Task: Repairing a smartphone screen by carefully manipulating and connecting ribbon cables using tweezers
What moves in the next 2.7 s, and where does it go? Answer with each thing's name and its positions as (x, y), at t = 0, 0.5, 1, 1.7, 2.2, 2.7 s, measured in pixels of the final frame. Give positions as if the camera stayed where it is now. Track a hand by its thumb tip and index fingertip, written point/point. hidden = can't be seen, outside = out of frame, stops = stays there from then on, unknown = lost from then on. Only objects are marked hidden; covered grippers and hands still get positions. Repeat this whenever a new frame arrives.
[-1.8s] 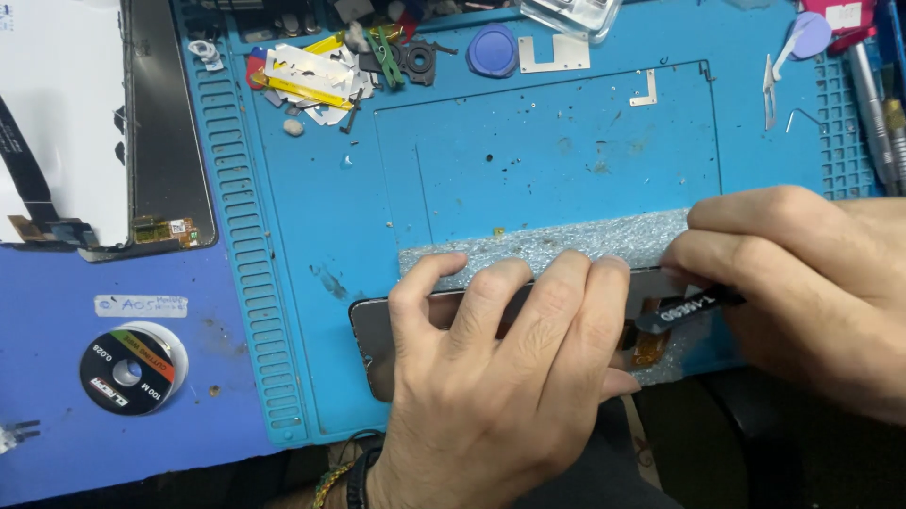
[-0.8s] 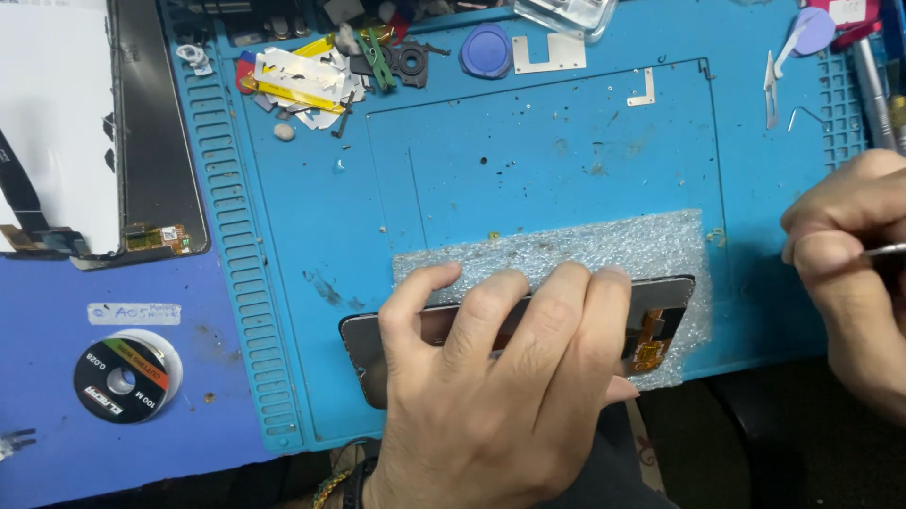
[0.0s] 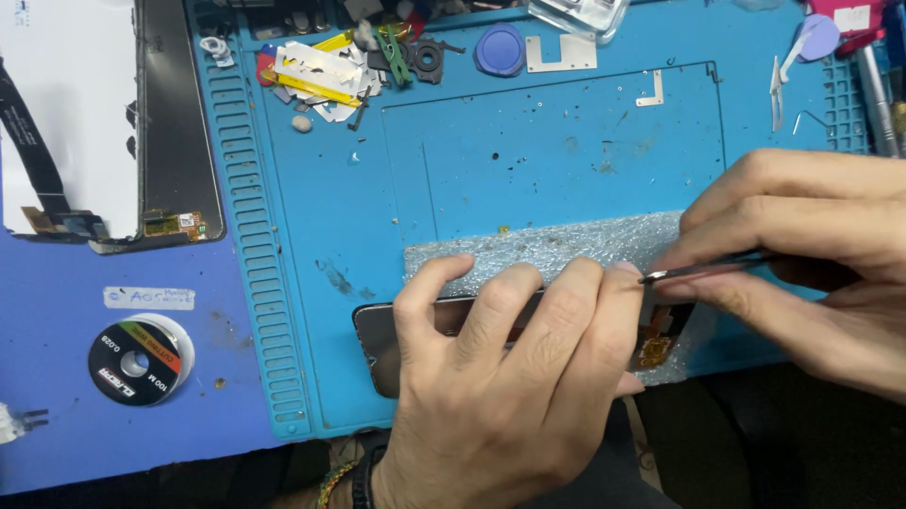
smartphone screen with orange ribbon cable: (524, 335) (515, 330) (505, 321) stops
black tweezers: (736, 263) (697, 277) (716, 265) (844, 250) (812, 250) (699, 252)
left hand: (653, 386)/(624, 265) (614, 375)/(539, 260) (602, 362)/(526, 266) (599, 358)/(538, 266) (589, 357)/(539, 270) (586, 361)/(539, 270)
right hand: (697, 271)/(662, 237) (676, 255)/(648, 250) (669, 225)/(661, 242) (764, 239)/(762, 281) (728, 272)/(691, 228) (645, 239)/(640, 251)

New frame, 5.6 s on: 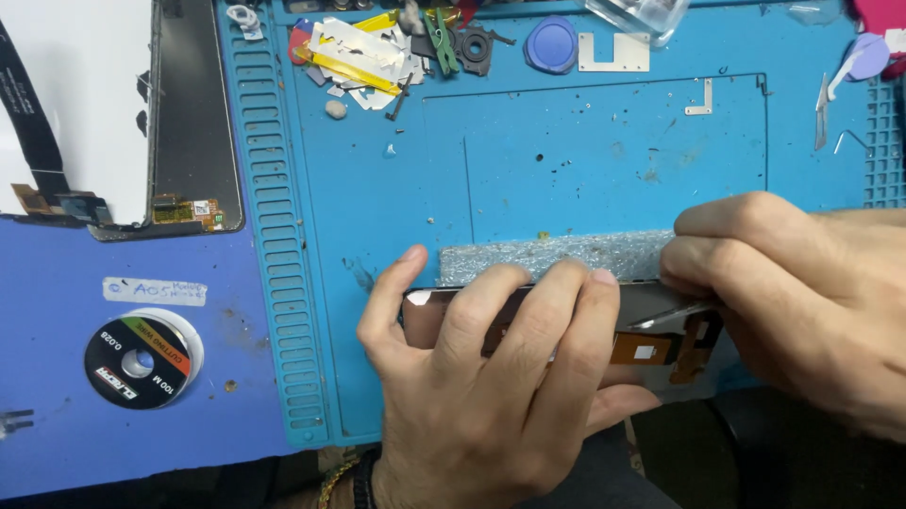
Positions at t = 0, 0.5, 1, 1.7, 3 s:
black tweezers: (701, 308) (777, 281) (829, 261) (795, 295) (801, 298)

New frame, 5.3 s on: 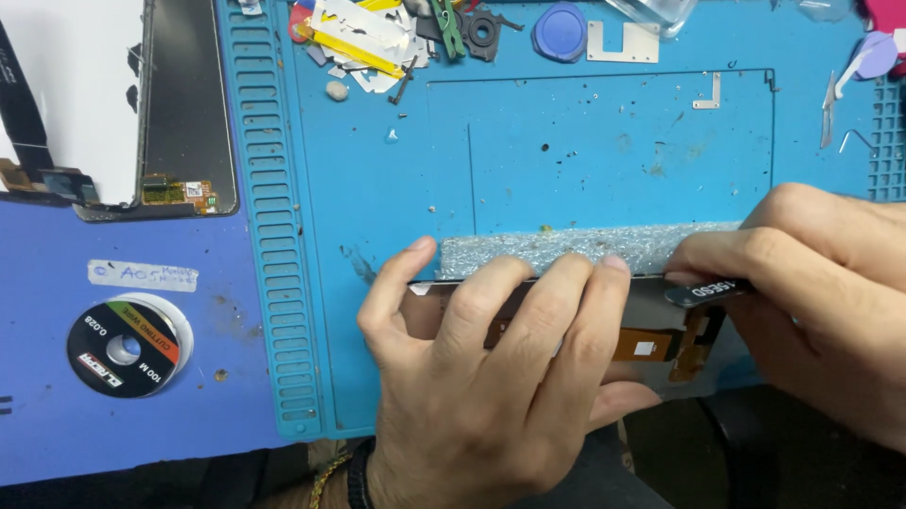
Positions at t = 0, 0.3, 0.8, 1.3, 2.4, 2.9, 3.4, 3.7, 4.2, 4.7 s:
smartphone screen with orange ribbon cable: (568, 336) (567, 336) (569, 337) (569, 336) (570, 337) (573, 337) (572, 336) (576, 334) (589, 336) (588, 337)
black tweezers: (736, 287) (734, 300) (771, 267) (824, 266) (748, 277) (826, 259) (812, 234) (746, 260) (705, 316) (726, 305)
left hand: (663, 385)/(611, 265) (664, 388)/(614, 265) (664, 385)/(612, 270) (666, 382)/(613, 272) (661, 393)/(621, 274) (664, 388)/(619, 272) (669, 383)/(616, 274) (678, 384)/(617, 266) (693, 379)/(627, 271) (699, 384)/(625, 266)
right hand: (719, 250)/(672, 265) (724, 267)/(686, 258) (729, 242)/(710, 260) (769, 245)/(751, 264) (683, 243)/(672, 267) (750, 247)/(736, 264) (756, 234)/(705, 188) (671, 290)/(652, 244) (699, 311)/(658, 269) (684, 284)/(675, 258)

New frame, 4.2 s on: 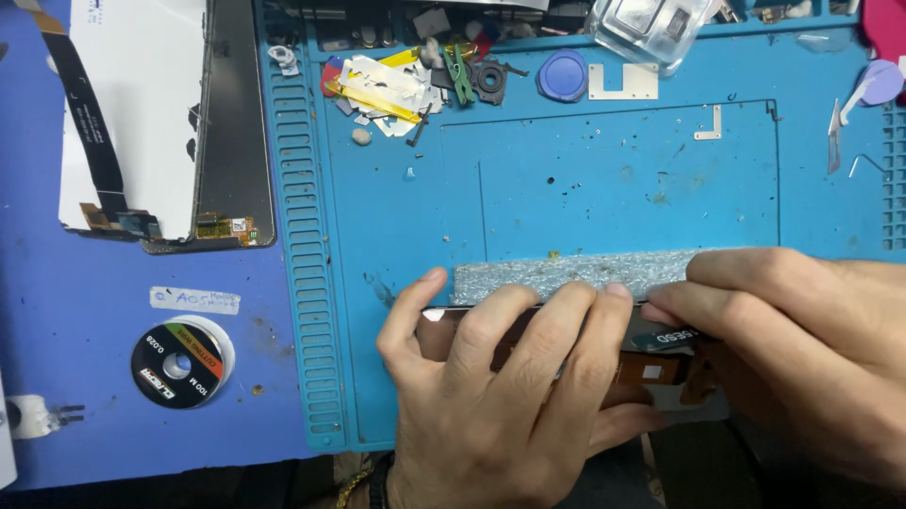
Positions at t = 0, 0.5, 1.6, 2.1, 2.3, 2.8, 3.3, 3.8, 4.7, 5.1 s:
smartphone screen with orange ribbon cable: (576, 358) (576, 358) (588, 387) (594, 396) (607, 413) (609, 392) (609, 395) (594, 393) (584, 364) (576, 364)
black tweezers: (694, 339) (718, 329) (782, 253) (805, 287) (831, 305) (835, 325) (827, 329) (809, 309) outside outside
left hand: (668, 399)/(613, 296) (677, 404)/(612, 292) (723, 465)/(622, 302) (726, 472)/(642, 311) (745, 492)/(653, 322) (744, 464)/(650, 303) (745, 469)/(650, 307) (728, 474)/(638, 308) (710, 427)/(619, 282) (696, 414)/(605, 299)
right hand: (686, 334)/(650, 294) (677, 308)/(668, 282) (742, 257)/(743, 251) (762, 284)/(773, 306) (790, 276)/(797, 302) (794, 284)/(785, 312) (789, 286)/(779, 314) (758, 265)/(767, 280) (884, 291)/(844, 275) (784, 280)/(754, 263)

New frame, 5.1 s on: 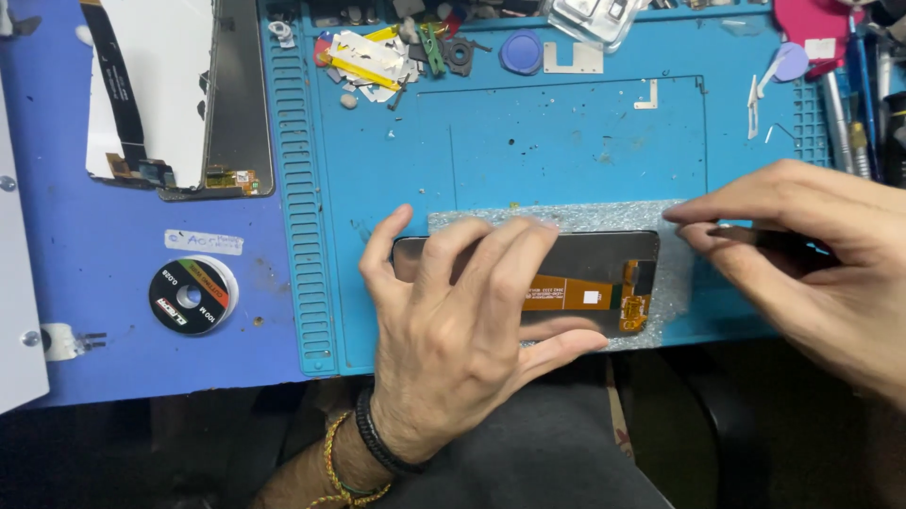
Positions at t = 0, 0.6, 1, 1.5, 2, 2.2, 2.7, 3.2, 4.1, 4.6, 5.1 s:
black tweezers: (779, 242) (676, 218) (631, 216) (617, 219) (623, 238) (649, 236) (689, 226) (617, 215) (702, 211) (682, 193) (590, 218)
left hand: (618, 326)/(544, 230) (562, 326)/(491, 227) (556, 327)/(490, 225) (566, 332)/(489, 228) (568, 332)/(491, 230) (566, 331)/(489, 229) (565, 328)/(490, 229) (560, 328)/(489, 229) (562, 326)/(488, 232) (566, 335)/(489, 232) (564, 337)/(484, 228)
right hand: (693, 223)/(672, 211) (616, 233)/(616, 222) (597, 229)/(575, 224) (594, 223)/(577, 213) (603, 237)/(596, 218) (614, 231)/(612, 229) (664, 220)/(650, 233) (568, 262)/(544, 211) (656, 214)/(646, 225) (625, 211)/(588, 155) (549, 236)/(539, 235)

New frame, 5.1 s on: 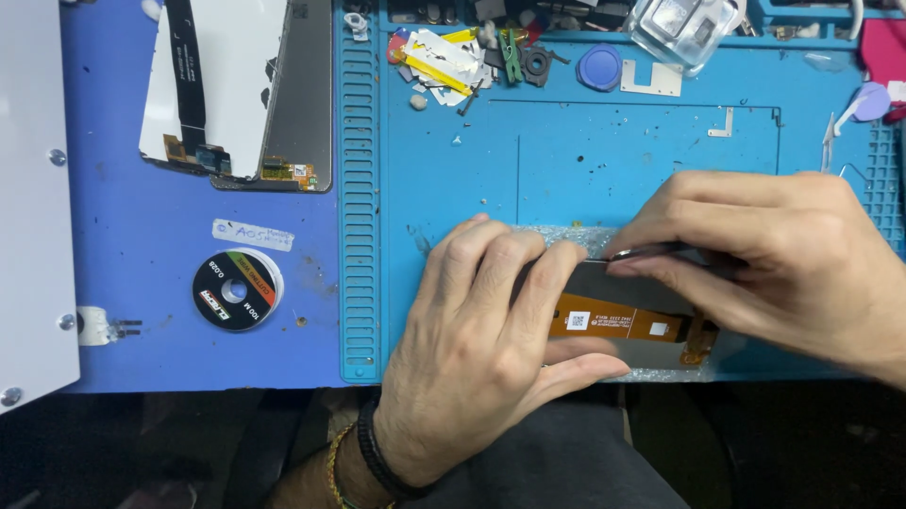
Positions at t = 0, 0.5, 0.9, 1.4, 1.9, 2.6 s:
smartphone screen with orange ribbon cable: (586, 314) (585, 313) (583, 313) (603, 314) stops
black tweezers: (677, 250) (691, 257) (795, 254) (892, 285) (883, 307) (886, 283)
left hand: (639, 369)/(566, 251) (636, 367)/(569, 253) (638, 369)/(567, 255) (637, 354)/(590, 268) stops
right hand: (630, 265)/(617, 261) (673, 226)/(653, 251) (725, 243)/(721, 264) (850, 273)/(837, 290) (798, 319)/(783, 285) (821, 302)/(828, 243)

